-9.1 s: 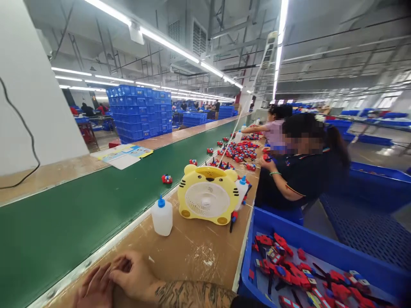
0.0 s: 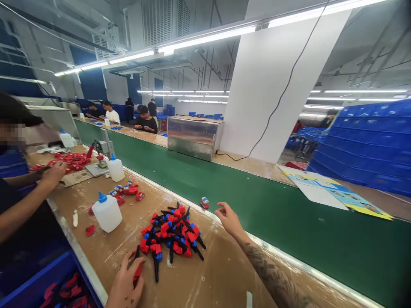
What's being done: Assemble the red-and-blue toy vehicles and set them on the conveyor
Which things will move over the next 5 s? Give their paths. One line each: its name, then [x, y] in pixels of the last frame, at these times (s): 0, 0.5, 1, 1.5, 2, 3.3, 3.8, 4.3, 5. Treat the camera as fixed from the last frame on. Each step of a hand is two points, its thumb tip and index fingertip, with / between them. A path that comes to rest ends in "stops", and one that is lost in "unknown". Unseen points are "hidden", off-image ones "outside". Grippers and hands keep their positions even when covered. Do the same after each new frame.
red toy vehicle body: [204, 203] [224, 212] outside outside outside outside outside outside [277, 258]
red-and-blue toy part with black boom: [137, 269] [112, 265] [220, 305] outside outside outside [280, 302] [295, 293] [268, 242]
left hand: [139, 271]/[146, 260] [116, 266]/[117, 255] outside/[222, 295] outside outside outside/[286, 306] outside/[280, 296] outside/[300, 288] [291, 275]/[271, 243]
right hand: [218, 210]/[217, 204] [219, 212]/[219, 204] outside/[307, 293] outside outside outside outside/[297, 302] outside outside/[306, 299]

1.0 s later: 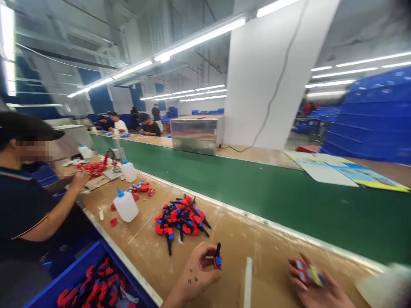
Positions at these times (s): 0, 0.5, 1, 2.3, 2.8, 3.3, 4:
red toy vehicle body: [307, 273] [331, 285] [317, 269] [310, 275] [286, 267] [297, 267] [270, 226]
red-and-blue toy part with black boom: [218, 258] outside outside [279, 267] [269, 255] [282, 249] [263, 215]
left hand: [222, 273]/[220, 253] outside outside [287, 281]/[274, 259] [282, 270]/[271, 253] [328, 285]/[287, 245] [282, 238]/[266, 215]
right hand: [316, 262]/[298, 252] [348, 301]/[314, 261] [317, 280]/[308, 259] [321, 283]/[301, 260] [289, 275]/[287, 258] [293, 280]/[300, 263] [292, 265]/[296, 256]

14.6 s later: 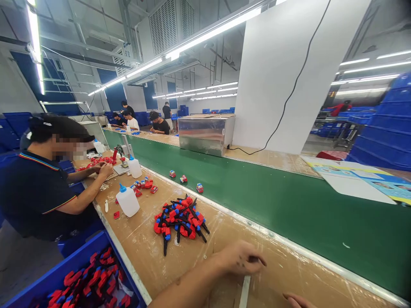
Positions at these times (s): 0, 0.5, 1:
left hand: [258, 268]/[266, 268] [163, 227]/[162, 230] [166, 241]/[170, 238]

